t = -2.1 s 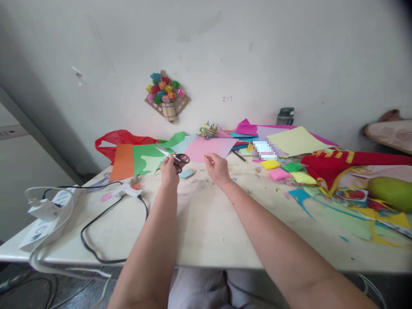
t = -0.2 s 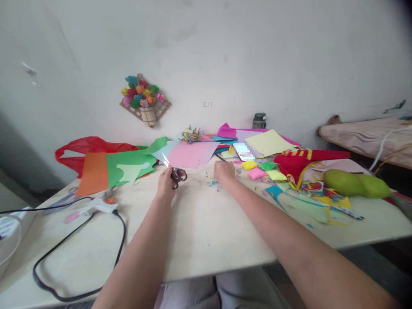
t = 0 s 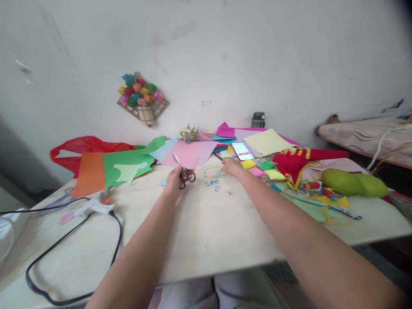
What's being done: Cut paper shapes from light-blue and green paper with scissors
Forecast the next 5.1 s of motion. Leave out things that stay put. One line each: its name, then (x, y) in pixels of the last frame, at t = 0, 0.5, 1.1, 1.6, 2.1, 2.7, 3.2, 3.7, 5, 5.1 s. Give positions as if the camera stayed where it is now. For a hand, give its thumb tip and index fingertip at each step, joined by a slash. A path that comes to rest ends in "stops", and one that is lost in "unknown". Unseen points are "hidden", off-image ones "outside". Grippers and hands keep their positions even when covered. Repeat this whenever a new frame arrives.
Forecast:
black-handled scissors: (183, 173) (196, 172) (211, 170) (190, 165) (175, 168) (176, 168) (181, 170) stops
small pale yellow paper cutout: hidden hidden (220, 167) (216, 162) (188, 171) (189, 173) hidden hidden hidden hidden
left hand: (182, 163)/(187, 169) (197, 165)/(202, 172) (211, 162)/(213, 167) (188, 159)/(193, 162) (169, 162)/(173, 162) (172, 163)/(175, 164) (179, 163)/(183, 166) stops
right hand: (223, 169)/(222, 165) (223, 172)/(221, 171) (223, 167)/(221, 165) (214, 163)/(213, 163) (194, 169)/(191, 167) (211, 169)/(216, 170) (203, 173)/(200, 173) (203, 169)/(203, 169) (210, 170)/(210, 169) (203, 172)/(205, 171)

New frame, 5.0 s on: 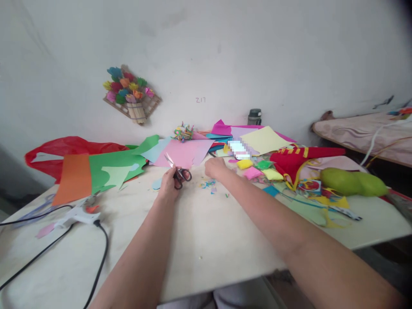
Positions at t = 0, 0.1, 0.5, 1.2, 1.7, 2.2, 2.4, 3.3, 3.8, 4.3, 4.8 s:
black-handled scissors: (178, 172) (176, 172) (176, 173) (176, 169) (182, 171) (181, 170) (182, 170) (193, 171) (199, 174) (200, 181) (200, 183)
left hand: (176, 165)/(181, 168) (174, 165)/(179, 168) (174, 165)/(178, 168) (173, 163)/(178, 166) (181, 164)/(184, 168) (182, 164)/(184, 168) (182, 163)/(185, 168) (197, 165)/(198, 169) (198, 166)/(200, 176) (192, 170)/(194, 174) (170, 183)/(163, 174)
right hand: (206, 171)/(206, 170) (198, 174)/(200, 172) (205, 179)/(208, 171) (187, 223)/(182, 204) (215, 174)/(217, 166) (217, 177)/(217, 168) (211, 183)/(211, 174) (197, 175)/(195, 176) (195, 175)/(195, 177) (197, 177)/(202, 181) (199, 181)/(200, 181)

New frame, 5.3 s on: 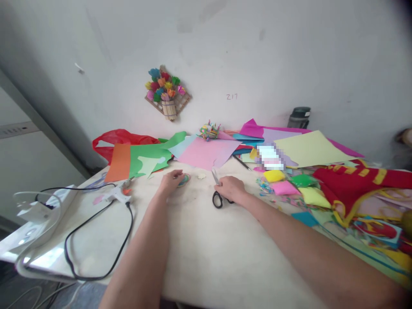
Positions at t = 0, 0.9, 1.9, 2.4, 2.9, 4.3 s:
black-handled scissors: (218, 188) (217, 188) (218, 189) (225, 193) (220, 187) (220, 187)
left hand: (185, 177)/(184, 173) (180, 174)/(181, 174) (184, 185)/(184, 177) (172, 169)/(175, 167) (152, 170)/(168, 166) (150, 174)/(158, 172)
right hand: (218, 187)/(220, 189) (218, 185)/(220, 187) (218, 185)/(221, 187) (225, 185)/(230, 180) (194, 183)/(189, 175) (179, 184)/(178, 176)

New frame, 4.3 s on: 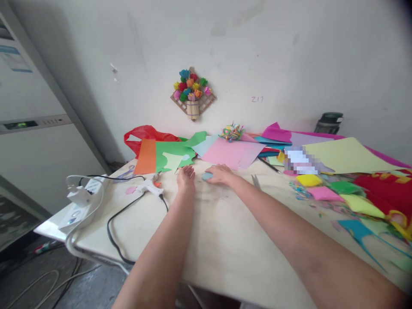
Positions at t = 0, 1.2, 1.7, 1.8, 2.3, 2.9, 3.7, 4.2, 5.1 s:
green paper sheet: (171, 154) (169, 153) (168, 149) (168, 149) (175, 140) (190, 119) (214, 131) (222, 123) (235, 153)
pale green jagged paper offcut: (173, 160) (173, 160) (167, 155) (168, 153) (171, 155) (181, 159) stops
left hand: (180, 168)/(188, 167) (178, 172)/(181, 171) (180, 171)/(184, 170) (180, 171)/(184, 170) (181, 169)/(185, 169) (201, 172)/(200, 170) (194, 164)/(188, 163) (203, 151)/(218, 168) (213, 157)/(213, 162)
right hand: (207, 180)/(204, 173) (183, 158)/(183, 159) (181, 143)/(180, 143) (181, 140)/(181, 140) (188, 128)/(187, 127) (199, 108)/(199, 110) (225, 118)/(227, 120) (235, 106)/(233, 110) (251, 161)/(252, 159)

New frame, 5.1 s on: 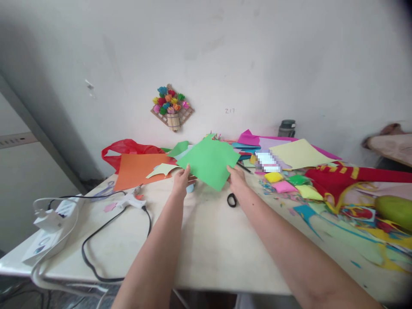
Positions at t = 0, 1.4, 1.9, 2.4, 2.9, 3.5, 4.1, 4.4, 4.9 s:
green paper sheet: (209, 160) (221, 170) (221, 170) (220, 171) (219, 171) (218, 171) (226, 168) stops
light-blue round paper cutout: (190, 188) (190, 188) (190, 188) (190, 188) (181, 202) (182, 196) (188, 182) stops
left hand: (191, 165)/(192, 170) (190, 183)/(182, 178) (184, 186)/(181, 183) (184, 205)/(181, 200) (181, 197)/(178, 197) (183, 194)/(179, 193) (188, 177)/(184, 175) (190, 180)/(187, 177) (195, 183)/(191, 176)
right hand: (225, 166)/(226, 164) (233, 168)/(235, 166) (232, 169)/(234, 167) (231, 170)/(231, 167) (231, 171)/(232, 168) (230, 172)/(232, 168) (236, 167)/(238, 161) stops

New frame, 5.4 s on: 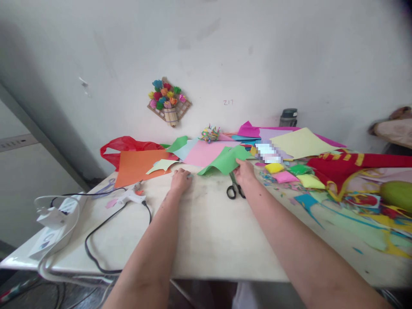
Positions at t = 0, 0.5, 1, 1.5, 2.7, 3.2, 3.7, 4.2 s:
green paper sheet: (225, 160) (223, 158) (199, 153) (193, 161) (202, 163) (210, 166) (212, 165) (219, 176)
light-blue round paper cutout: (190, 177) (181, 177) stops
left hand: (190, 177)/(190, 174) (197, 157)/(208, 176) (188, 154)/(187, 150) (186, 162)/(184, 158) (198, 166)/(193, 156) (205, 169)/(199, 157) (179, 162)/(190, 158) (204, 172)/(206, 169)
right hand: (235, 159)/(237, 154) (231, 156)/(233, 152) (215, 174)/(209, 168) (211, 172)/(210, 173) (235, 171)/(237, 170) (242, 157)/(232, 159) (233, 153)/(232, 151) (234, 155)/(231, 153)

